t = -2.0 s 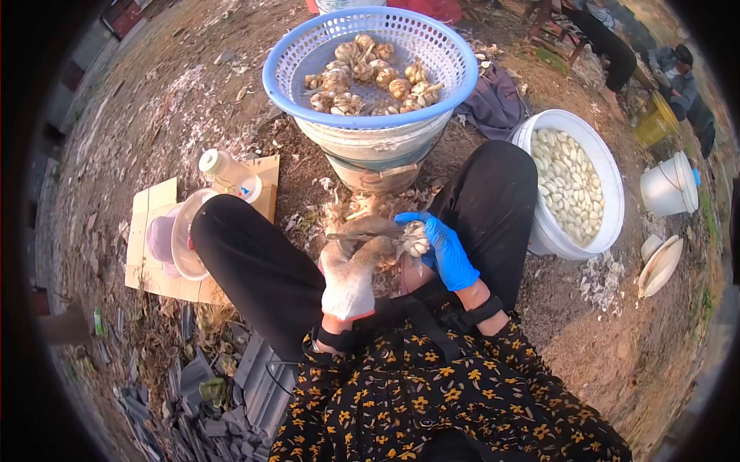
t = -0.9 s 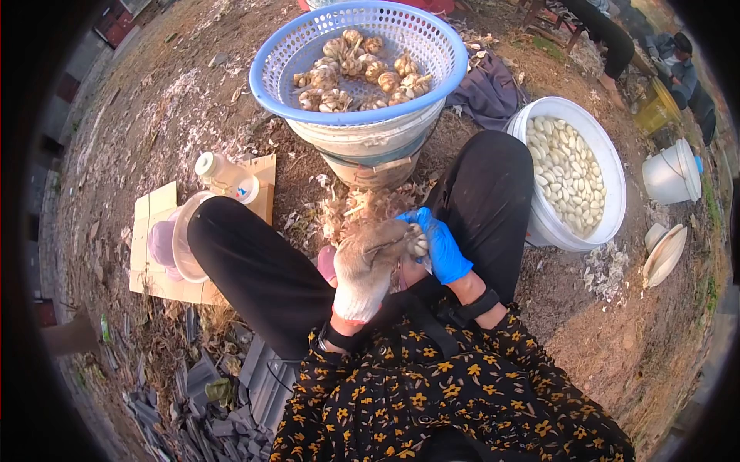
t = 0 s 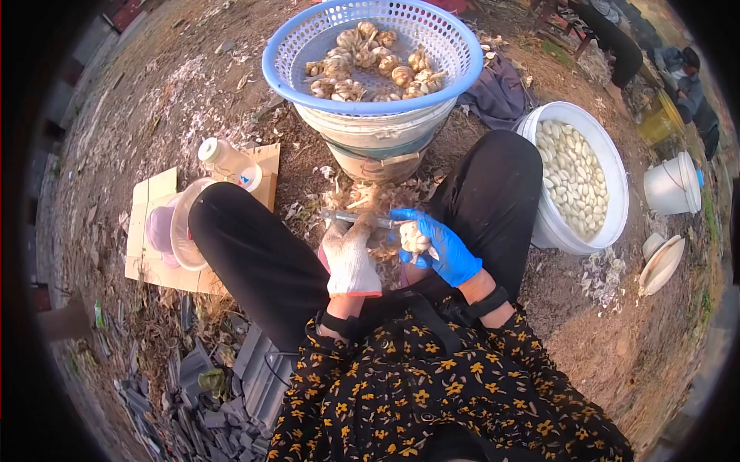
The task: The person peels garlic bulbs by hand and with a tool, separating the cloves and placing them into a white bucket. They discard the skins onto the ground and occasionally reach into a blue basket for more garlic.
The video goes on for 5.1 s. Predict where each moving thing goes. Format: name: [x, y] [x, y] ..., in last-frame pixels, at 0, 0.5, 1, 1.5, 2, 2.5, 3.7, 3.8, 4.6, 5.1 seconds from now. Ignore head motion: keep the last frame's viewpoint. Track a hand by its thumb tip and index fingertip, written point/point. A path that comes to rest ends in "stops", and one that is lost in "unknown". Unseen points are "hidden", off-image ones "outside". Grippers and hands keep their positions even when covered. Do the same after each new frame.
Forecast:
small metal peeling knife: [361, 219] [364, 223] [364, 221] [360, 218] [364, 220] [339, 217] [361, 224] [344, 221] [372, 235] [356, 229]
garlic bulb: [415, 238] [415, 226] [413, 222] [409, 233] [420, 250] [414, 233] [414, 239] [412, 244] [412, 229] [407, 232]
left hand: [368, 215]/[367, 214] [388, 226]/[387, 210] [386, 222]/[389, 210] [378, 221]/[376, 216] [377, 227]/[376, 220] [357, 215]/[356, 204] [382, 224]/[382, 220] [373, 221]/[371, 217] [390, 239]/[392, 222] [385, 228]/[384, 222]
right hand: [420, 217]/[395, 214] [422, 216]/[406, 203] [413, 226]/[411, 200] [414, 222]/[400, 211] [414, 232]/[388, 223] [426, 219]/[400, 198] [416, 224]/[409, 197] [415, 225]/[410, 194] [417, 215]/[407, 202] [413, 221]/[404, 204]

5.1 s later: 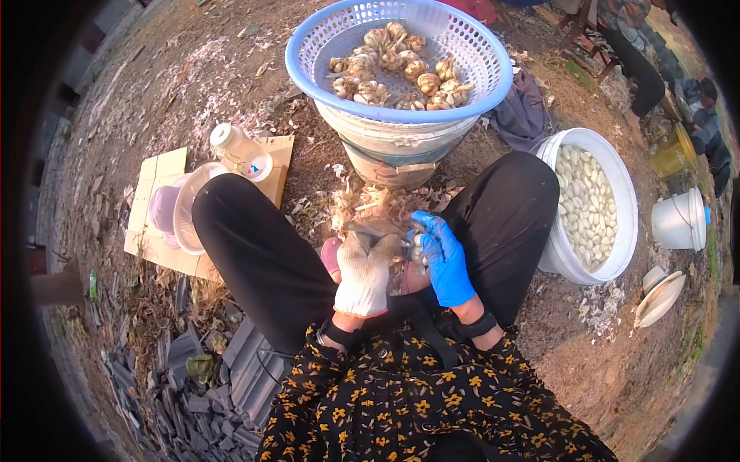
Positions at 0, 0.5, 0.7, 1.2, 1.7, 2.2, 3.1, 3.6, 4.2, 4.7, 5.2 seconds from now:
small metal peeling knife: [365, 238] [371, 228] [389, 228] [378, 236] [375, 240] [381, 250] [378, 241] [382, 244] [379, 243] [369, 240] [371, 244]
garlic bulb: [417, 246] [416, 253] [416, 258] [426, 223] [400, 240] [408, 254] [401, 249] [403, 256] [401, 249] [393, 246] [393, 258]
handful of peeled garlic cloves: hidden hidden hidden hidden hidden hidden hidden hidden [423, 236] [441, 243] hidden
left hand: [395, 240]/[395, 233] [397, 237]/[391, 233] [400, 236]/[394, 232] [403, 247]/[392, 224] [412, 247]/[402, 228] [417, 265]/[407, 237] [407, 255]/[403, 236] [409, 265]/[410, 248] [406, 265]/[406, 239] [403, 259]/[390, 224] [404, 278]/[403, 246]
right hand: [424, 236]/[417, 217] [422, 239]/[415, 215] [421, 248]/[419, 212] [442, 209]/[428, 194] [411, 219]/[398, 220] [410, 231]/[405, 228] [400, 255]/[409, 235] [409, 244]/[416, 242] [430, 224]/[411, 222] [442, 231]/[433, 217] [403, 245]/[402, 238]

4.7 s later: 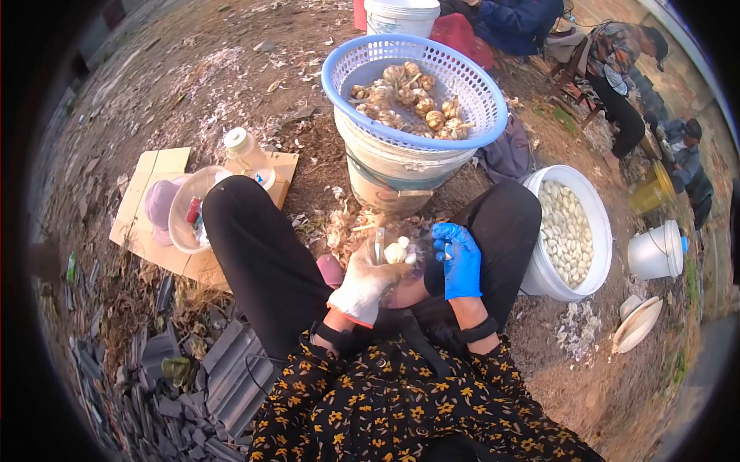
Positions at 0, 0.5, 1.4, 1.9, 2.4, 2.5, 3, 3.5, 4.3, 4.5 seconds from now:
garlic bulb: [400, 252] [401, 261] [409, 266] [397, 248] [396, 245] [398, 245] [407, 253] [412, 257] [407, 253] [402, 249]
handful of peeled garlic cloves: [441, 254] hidden hidden [453, 249] [476, 240] [499, 240] [578, 220] hidden hidden hidden
left hand: [409, 264]/[399, 233] [411, 279]/[410, 252] [413, 280]/[416, 252] [393, 257]/[399, 239] [398, 254]/[398, 231] [398, 256]/[400, 236] [411, 264]/[406, 235] [422, 262]/[418, 243] [406, 257]/[414, 247] [394, 249]/[408, 248]
right hand: [442, 244]/[435, 230] [411, 249]/[410, 245] [418, 246]/[413, 240] [456, 240]/[436, 229] [471, 243]/[462, 237] [498, 238]/[489, 237] [567, 220]/[580, 196] [416, 258]/[429, 247] [438, 242]/[425, 242] [432, 252]/[419, 250]

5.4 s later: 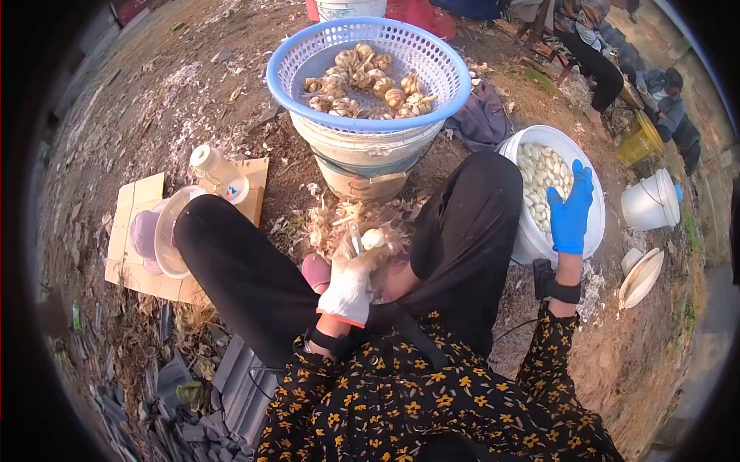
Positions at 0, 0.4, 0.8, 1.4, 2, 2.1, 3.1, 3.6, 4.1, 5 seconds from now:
small metal peeling knife: [356, 238] [364, 250] [366, 253] [356, 241] [365, 243] [366, 243] [365, 250] [361, 247] [366, 253] [378, 255]
garlic bulb: [376, 240] [386, 246] [388, 253] [379, 243] [387, 248] [386, 246] [386, 257] [382, 248] [386, 251] [395, 268]
left hand: [383, 248]/[376, 229] [396, 250]/[384, 237] [399, 259]/[389, 245] [381, 259]/[389, 245] [394, 262]/[391, 240] [392, 261]/[390, 242] [396, 263]/[392, 246] [390, 252]/[384, 228] [391, 258]/[385, 241] [407, 278]/[402, 253]
right hand: [561, 188]/[580, 162] [396, 254]/[402, 232] [400, 252]/[400, 243] [404, 232]/[399, 229] [432, 215]/[429, 219] [425, 225]/[425, 224] [398, 254]/[399, 255] [594, 190]/[577, 177] [417, 257]/[417, 227] [405, 246]/[400, 237]

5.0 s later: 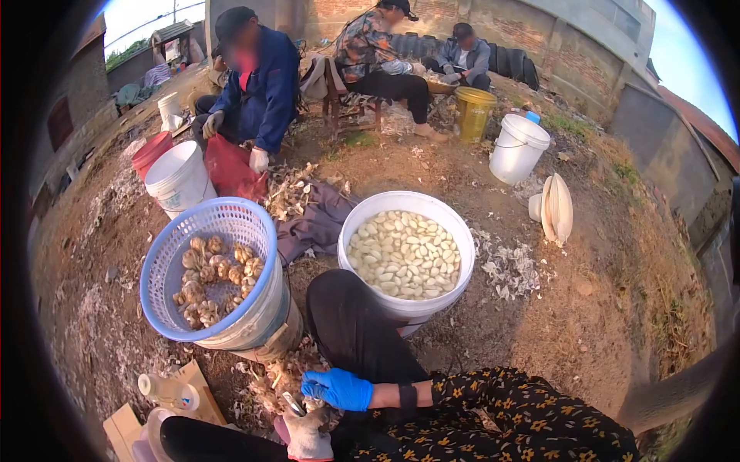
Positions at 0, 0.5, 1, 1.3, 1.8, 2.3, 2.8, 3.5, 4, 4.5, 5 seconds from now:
small metal peeling knife: [294, 404] [288, 406] [291, 413] [280, 408] [286, 406] [282, 406] [293, 401] [301, 401] [292, 402] [290, 400] [278, 398]
garlic bulb: [313, 404] [310, 405] [310, 407] [297, 405] [296, 395] [297, 401] [310, 401] [317, 397] [306, 392] [299, 397] [295, 395]
peeled garlic clove: hidden [312, 390] [317, 381] [321, 375] hidden hidden hidden hidden hidden hidden hidden
left hand: [325, 407]/[310, 392] [314, 410]/[306, 394] [318, 407]/[305, 393] [298, 417]/[292, 400] [305, 400]/[292, 387] [308, 404]/[290, 386] [315, 403]/[314, 402] [324, 400]/[317, 389] [317, 395]/[309, 389] [308, 396]/[305, 392] [300, 400]/[299, 389]
right hand: [307, 386]/[304, 379] [310, 381]/[299, 375] [307, 385]/[305, 383] [319, 360]/[306, 374] [397, 258]/[392, 232] [301, 398]/[303, 389] [316, 405]/[319, 396] [315, 383]/[316, 382] [314, 372]/[306, 370] [306, 397]/[295, 388] [302, 370]/[300, 377]

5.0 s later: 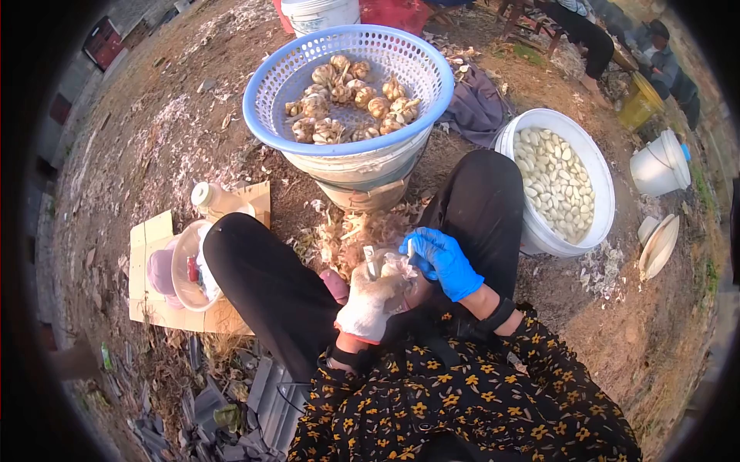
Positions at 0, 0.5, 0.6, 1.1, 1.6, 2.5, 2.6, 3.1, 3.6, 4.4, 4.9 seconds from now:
small metal peeling knife: [371, 262] [358, 263] [364, 266] [366, 267] [363, 267] [350, 267] [349, 263] [384, 271] [344, 262] [361, 263] [372, 263]
garlic bulb: [393, 267] [383, 262] [386, 264] [384, 267] [384, 271] [386, 281] [385, 280] [385, 278] [385, 275] [398, 285] [390, 264]
slender garlic clove: [410, 248] [416, 245] [412, 248] [405, 256] [404, 259] [414, 252] [409, 255] [410, 254] [411, 253] [410, 272] hidden
left hand: [397, 277]/[401, 263] [393, 270]/[389, 250] [398, 265]/[394, 249] [396, 265]/[394, 258] [355, 271]/[392, 255] [374, 270]/[380, 257] [374, 266]/[380, 250] [403, 269]/[400, 261] [365, 259]/[382, 257] [382, 269]/[393, 263] [407, 262]/[395, 246]
right hand: [416, 242]/[405, 248] [425, 233]/[413, 239] [420, 237]/[410, 241] [408, 249]/[402, 246] [408, 248]/[399, 247] [424, 239]/[410, 247] [420, 239]/[408, 247] [402, 255]/[401, 258] [418, 245]/[410, 245] [409, 262]/[406, 260] [558, 180]/[572, 153]

